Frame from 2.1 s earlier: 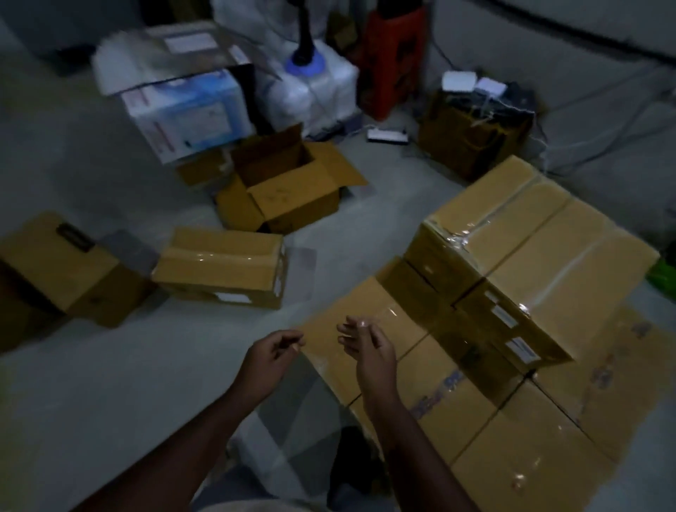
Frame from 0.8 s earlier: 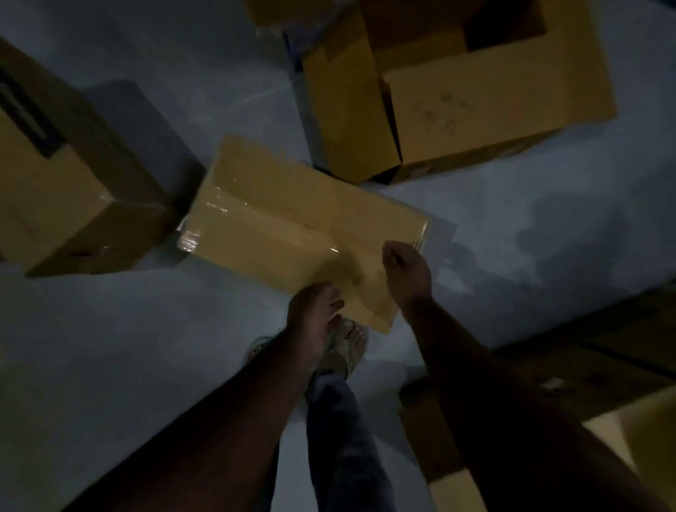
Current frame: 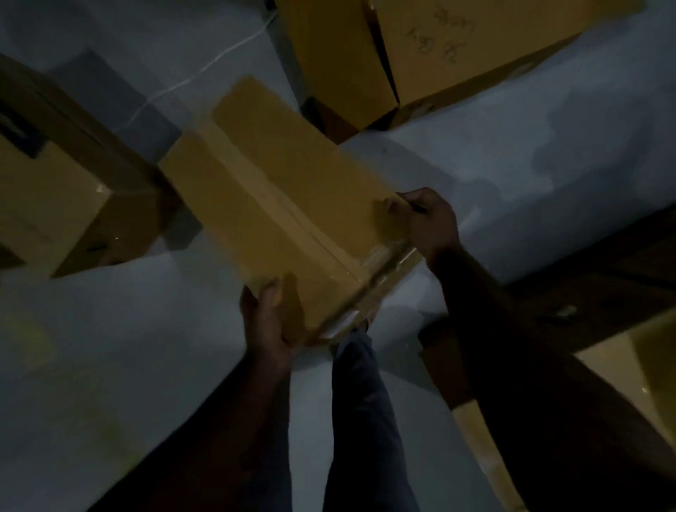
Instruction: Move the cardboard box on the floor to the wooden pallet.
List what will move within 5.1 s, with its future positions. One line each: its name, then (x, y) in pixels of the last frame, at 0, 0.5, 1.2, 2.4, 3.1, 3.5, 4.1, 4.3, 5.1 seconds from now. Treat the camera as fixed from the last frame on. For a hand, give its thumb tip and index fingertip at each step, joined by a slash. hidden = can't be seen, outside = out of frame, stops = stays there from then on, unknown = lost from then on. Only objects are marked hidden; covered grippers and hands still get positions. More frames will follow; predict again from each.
cardboard box with clear tape and barcode labels: (290, 213) (358, 449) outside outside outside outside outside outside outside
left hand: (276, 277)/(268, 275) outside/(136, 468) unknown
right hand: (388, 202)/(393, 204) outside unknown

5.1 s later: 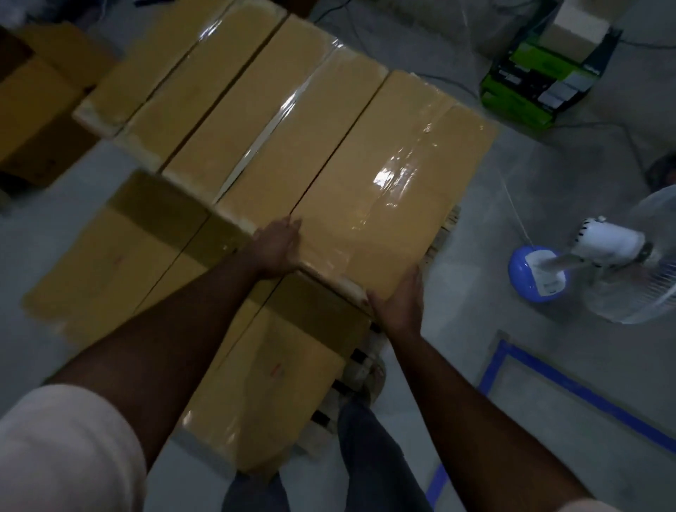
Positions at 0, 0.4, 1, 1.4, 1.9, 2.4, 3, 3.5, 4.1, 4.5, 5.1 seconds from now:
cardboard box with clear tape and barcode labels: (391, 190) (378, 214) stops
left hand: (302, 264)/(298, 216) (200, 376)/(207, 359) outside outside outside outside outside outside outside outside outside
right hand: (367, 289)/(415, 263) (281, 351)/(276, 338) outside outside outside outside outside outside outside outside outside

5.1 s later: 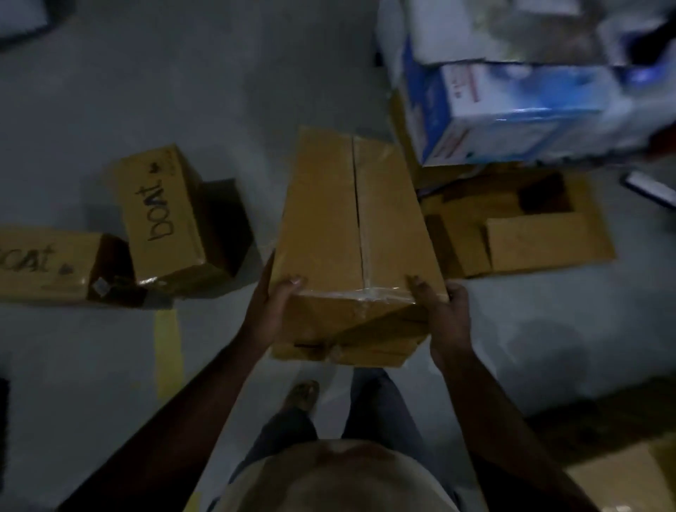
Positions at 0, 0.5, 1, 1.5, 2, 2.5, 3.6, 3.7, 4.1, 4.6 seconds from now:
Crompton cardboard box: (354, 248) (609, 496) outside outside outside outside (611, 457) stops
left hand: (301, 280)/(295, 263) outside/(524, 470) outside outside outside outside outside outside outside outside
right hand: (415, 280)/(432, 280) outside outside outside outside outside outside outside outside outside

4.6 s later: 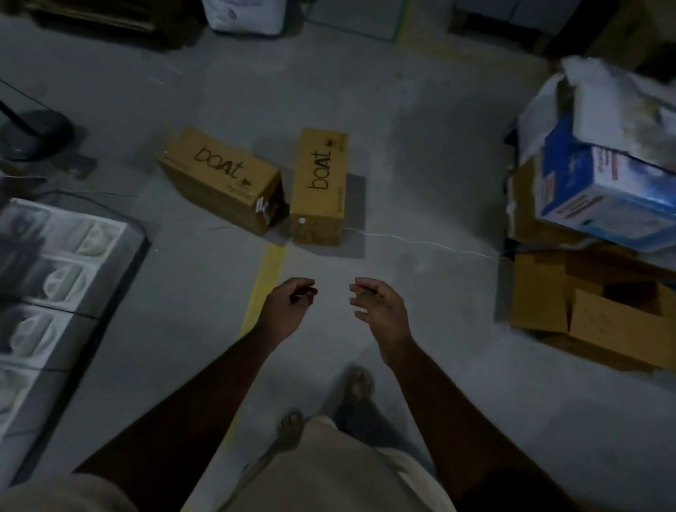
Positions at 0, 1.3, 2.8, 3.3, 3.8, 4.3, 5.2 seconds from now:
boAt cardboard box: (319, 185) (339, 183) (371, 198) (403, 249) (373, 466) outside outside
left hand: (306, 301)/(312, 290) (311, 197)/(310, 199) (346, 141)/(345, 141) (391, 162)/(383, 162) (386, 388)/(388, 366) outside outside
right hand: (359, 293)/(355, 283) (328, 195)/(341, 198) (420, 165)/(426, 169) (450, 248)/(464, 270) outside outside outside

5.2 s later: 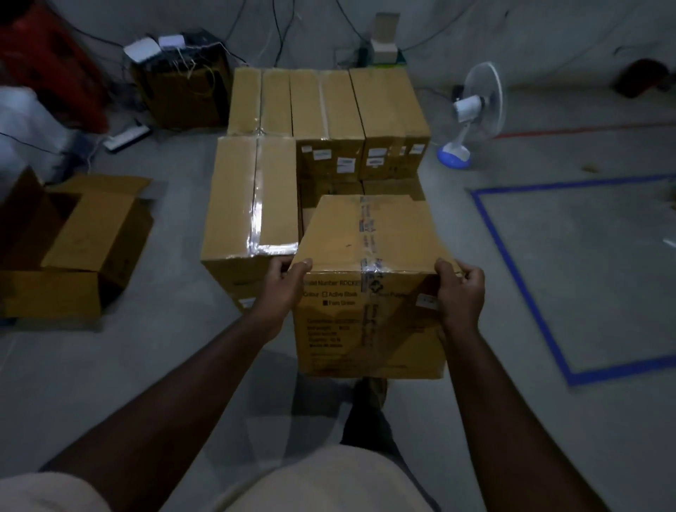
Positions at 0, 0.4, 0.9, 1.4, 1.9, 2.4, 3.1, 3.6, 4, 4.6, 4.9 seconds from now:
boAt cardboard box: (369, 283) (361, 208) (346, 190) (340, 192) (341, 192) (341, 194) (338, 202) stops
left hand: (307, 259)/(302, 259) (315, 197)/(312, 199) (323, 234)/(304, 220) (308, 250)/(297, 228) (298, 262)/(302, 230) (294, 263)/(300, 233) (312, 269)/(307, 258) outside outside unknown
right hand: (440, 260)/(454, 261) (418, 190)/(427, 190) (388, 215)/(399, 212) (374, 238)/(389, 232) (367, 247)/(380, 228) (365, 252)/(373, 229) (343, 243)/(338, 237) (207, 485)/(190, 496) outside unknown

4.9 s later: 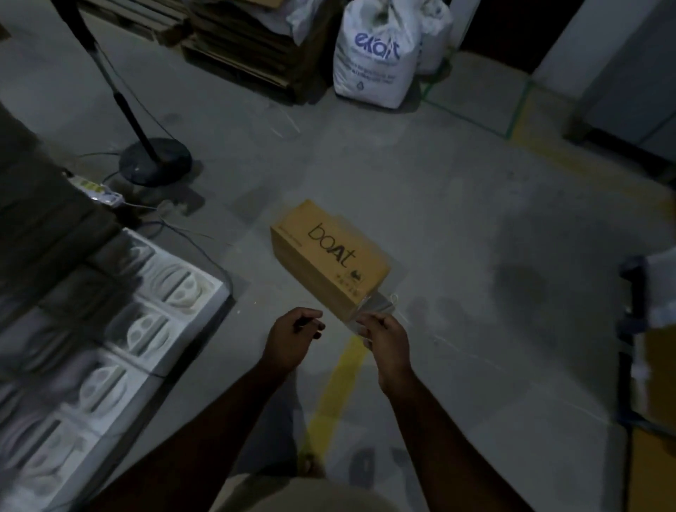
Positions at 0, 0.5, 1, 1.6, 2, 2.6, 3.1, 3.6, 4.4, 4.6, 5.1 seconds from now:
boAt cardboard box with barcode labels: (330, 259) (330, 259) (321, 258) (294, 285) (289, 279) (390, 274) (563, 496) outside hidden hidden hidden
left hand: (312, 326)/(319, 321) (355, 246)/(359, 241) (361, 268)/(349, 259) (327, 287)/(310, 288) (298, 284)/(288, 284) (363, 219)/(373, 212) (543, 391)/(554, 361) outside unknown
right hand: (362, 317)/(359, 317) (373, 256)/(372, 256) (379, 261)/(386, 264) (349, 283)/(363, 280) (339, 273)/(345, 271) (443, 268)/(445, 263) outside unknown

